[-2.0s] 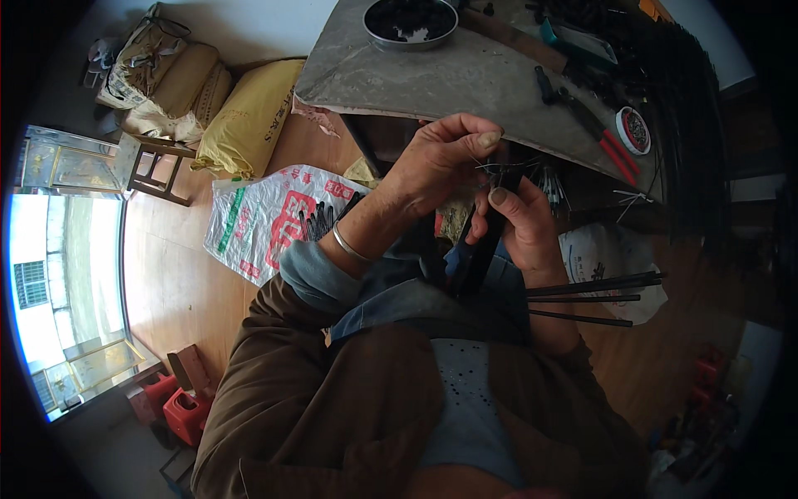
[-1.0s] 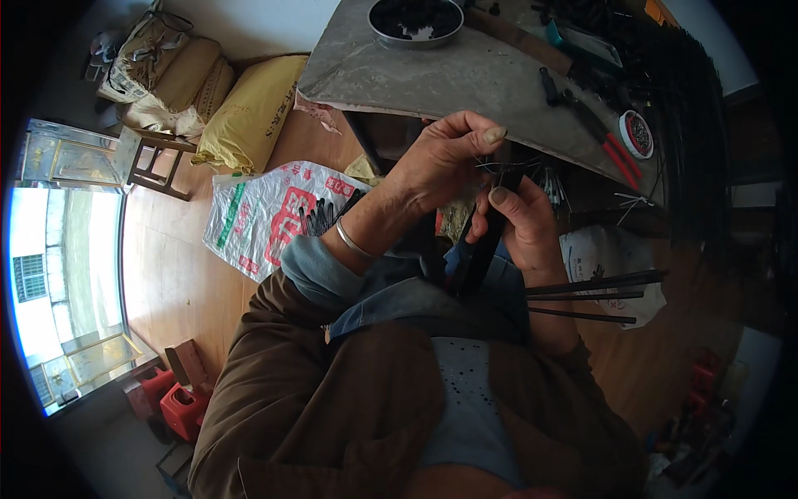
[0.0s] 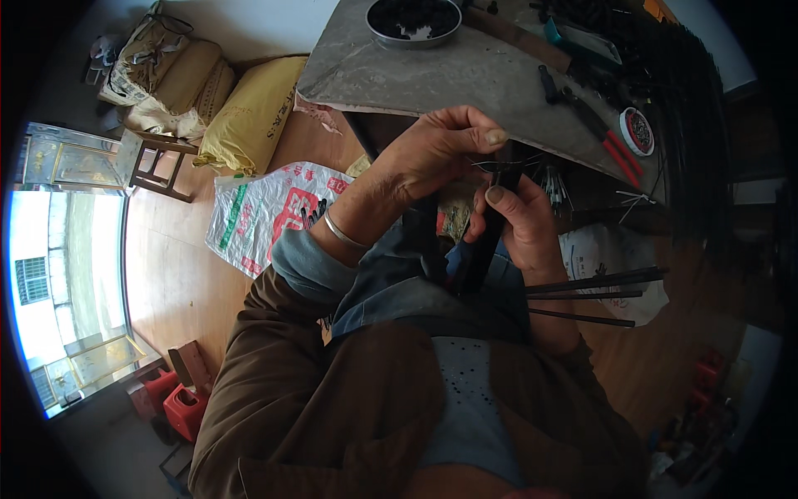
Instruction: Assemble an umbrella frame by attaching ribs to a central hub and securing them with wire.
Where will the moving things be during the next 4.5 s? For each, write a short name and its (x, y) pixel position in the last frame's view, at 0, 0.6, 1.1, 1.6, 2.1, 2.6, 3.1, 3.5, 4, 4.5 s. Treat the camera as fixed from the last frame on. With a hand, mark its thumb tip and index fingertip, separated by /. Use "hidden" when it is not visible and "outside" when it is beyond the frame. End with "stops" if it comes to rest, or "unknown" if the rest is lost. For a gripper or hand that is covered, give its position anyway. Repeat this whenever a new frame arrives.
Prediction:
bundle of black umbrella ribs: (484, 242) (485, 242) (483, 247) (483, 247) (484, 248) (491, 241) (493, 241) stops
left hand: (492, 132)/(493, 136) (496, 134)/(498, 139) (501, 146)/(497, 144) (501, 142)/(498, 140) (498, 136)/(497, 148) (485, 142)/(489, 146) (494, 177)/(496, 162) (496, 177)/(499, 162) (501, 177)/(509, 166) (498, 181)/(502, 165)
right hand: (495, 188)/(482, 184) (497, 187)/(481, 181) (491, 188)/(481, 184) (489, 187)/(479, 189) (489, 187)/(480, 189) (495, 183)/(486, 183) (489, 196)/(484, 189) (494, 196)/(487, 195) (502, 200)/(493, 205) (497, 196)/(489, 201)

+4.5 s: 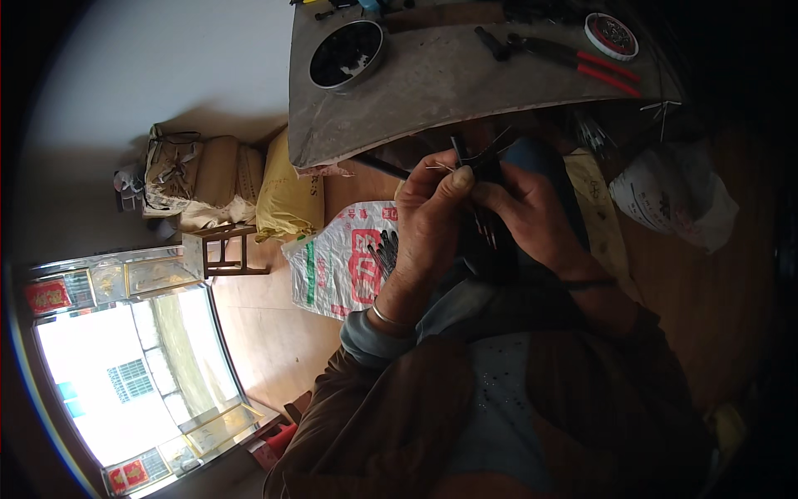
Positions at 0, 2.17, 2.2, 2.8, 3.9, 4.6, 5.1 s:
bundle of black umbrella ribs: (494, 230) (523, 227) (523, 226) (503, 232) stops
black plastic umbrella hub: (493, 45) (490, 40) (491, 38) (480, 106) (481, 109) (480, 111) (476, 115)
thin metal wire: (475, 158) (513, 147) (513, 145) hidden hidden hidden hidden
left hand: (463, 174)/(464, 155) (504, 53)/(471, 34) (503, 54)/(474, 39) (480, 111)/(495, 103) (486, 112)/(498, 98) (480, 118)/(495, 91) (476, 120)/(493, 101)
right hand: (475, 187)/(476, 192) (519, 169)/(507, 148) (519, 168)/(508, 147) (494, 170)/(485, 169) stops

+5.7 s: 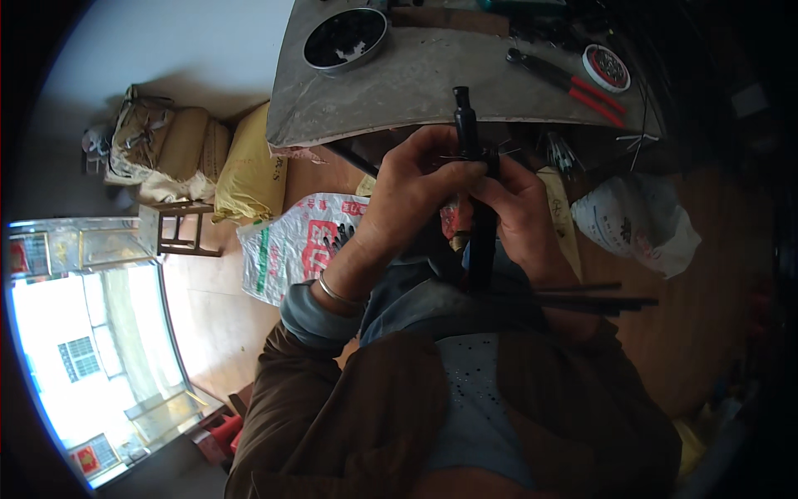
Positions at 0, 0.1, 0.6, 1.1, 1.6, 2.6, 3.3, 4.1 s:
bundle of black umbrella ribs: (484, 235) (484, 235) (484, 232) (484, 232) (487, 242) (483, 247) (482, 246) (484, 253)
black plastic umbrella hub: (468, 127) (465, 127) (458, 127) (457, 132) (459, 144) (461, 140) (466, 140) (474, 149)
thin metal wire: (484, 153) (482, 155) (481, 159) (482, 162) (484, 169) (477, 172) (479, 175) hidden
left hand: (476, 170)/(473, 147) (476, 173)/(471, 150) (465, 176)/(466, 146) (459, 183)/(460, 147) (457, 195)/(463, 156) (458, 192)/(465, 156) (459, 191)/(468, 159) (468, 198)/(478, 162)
right hand: (476, 177)/(467, 171) (475, 181)/(466, 174) (472, 189)/(471, 185) (465, 200)/(470, 205) (472, 207)/(476, 216) (463, 209)/(479, 217) (467, 214)/(469, 205) (482, 211)/(472, 218)

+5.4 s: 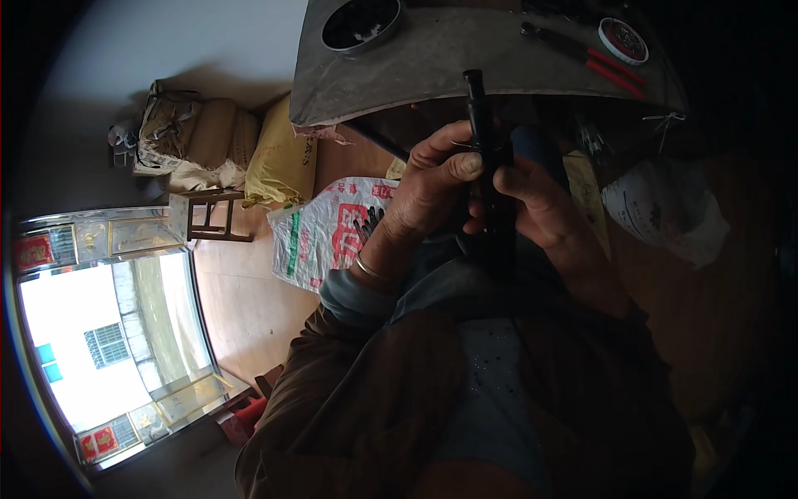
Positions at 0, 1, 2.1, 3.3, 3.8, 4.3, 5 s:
bundle of black umbrella ribs: (499, 223) (499, 221) (501, 222) (506, 237) (518, 211) (492, 169) (490, 166)
black plastic umbrella hub: (480, 111) (483, 106) (481, 107) (487, 133) (510, 97) (505, 72) (490, 74)
left hand: (473, 163)/(488, 129) (478, 151)/(488, 125) (474, 151)/(489, 124) (490, 182)/(505, 144) (428, 170)/(470, 122) (489, 109)/(480, 90) (494, 112)/(492, 97)
right hand: (499, 171)/(473, 172) (498, 167)/(476, 174) (503, 162)/(475, 173) (511, 194)/(471, 162) (517, 160)/(493, 141) (500, 120)/(493, 94) (489, 129)/(497, 100)

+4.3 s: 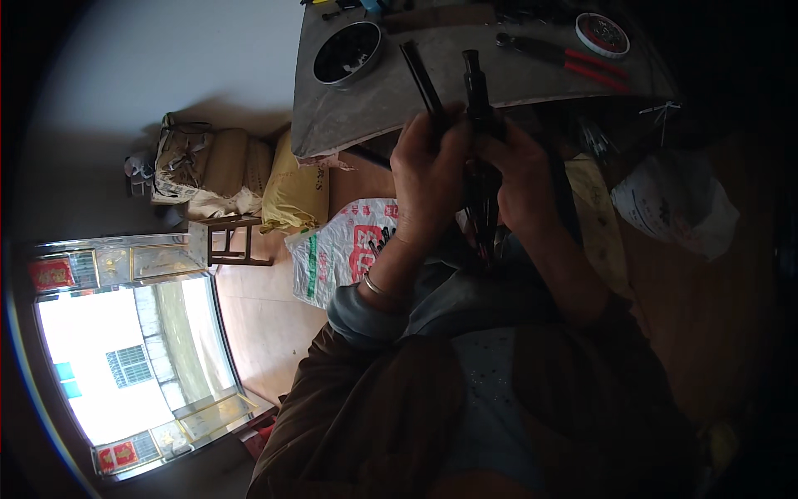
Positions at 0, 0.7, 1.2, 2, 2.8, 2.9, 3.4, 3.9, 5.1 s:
bundle of black umbrella ribs: (474, 187) (470, 185) (463, 188) (456, 190) (443, 201) (438, 201) (438, 199) (439, 204) (433, 205)
black plastic umbrella hub: (476, 91) (463, 95) (452, 99) (446, 101) (421, 111) (415, 111) (413, 111) stops
left hand: (463, 130)/(456, 111) (469, 132)/(467, 117) (458, 139)/(455, 118) (453, 144)/(445, 124) (431, 148)/(434, 131) (426, 146)/(428, 131) (424, 146)/(424, 133) (422, 153)/(427, 138) (414, 150)/(415, 135)
right hand: (476, 139)/(469, 113) (467, 149)/(474, 119) (464, 162)/(479, 167) (455, 161)/(466, 173) (434, 171)/(450, 180) (428, 170)/(445, 178) (439, 171)/(450, 177) (442, 172)/(454, 182) (434, 174)/(438, 173)

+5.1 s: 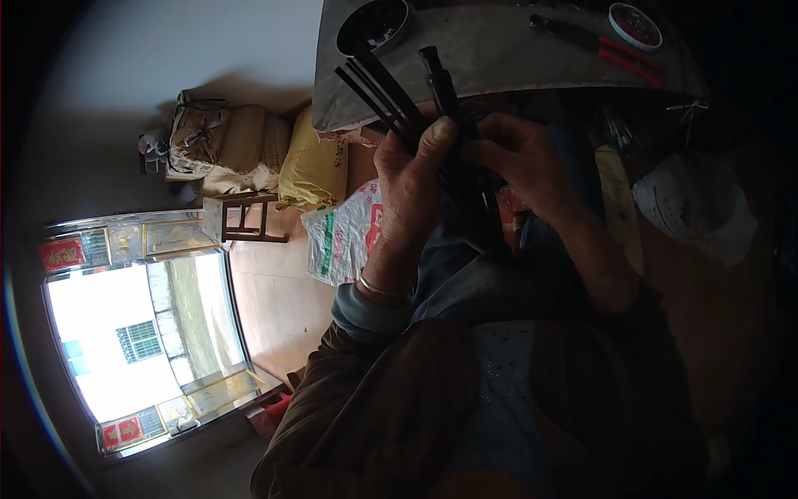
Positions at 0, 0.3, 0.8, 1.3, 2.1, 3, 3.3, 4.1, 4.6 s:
black plastic umbrella hub: (441, 86) (446, 85) (444, 92) (446, 95) (440, 97) (456, 99) (451, 92) stops
thin metal wire: hidden hidden hidden (470, 167) (479, 130) (494, 133) (493, 123) (484, 114) hidden
left hand: (447, 123)/(447, 108) (447, 122)/(454, 112) (454, 135)/(447, 113) (451, 137)/(451, 113) (447, 130)/(464, 114) (440, 125)/(486, 124) (441, 123)/(485, 123) (451, 116)/(473, 111) (450, 117)/(472, 110)
right hand: (465, 150)/(469, 150) (469, 149)/(479, 153) (469, 141)/(474, 153) (468, 146)/(472, 158) (463, 157)/(477, 166) (471, 165)/(466, 139) (469, 160)/(468, 141) (473, 149)/(474, 153) (475, 148)/(473, 152)

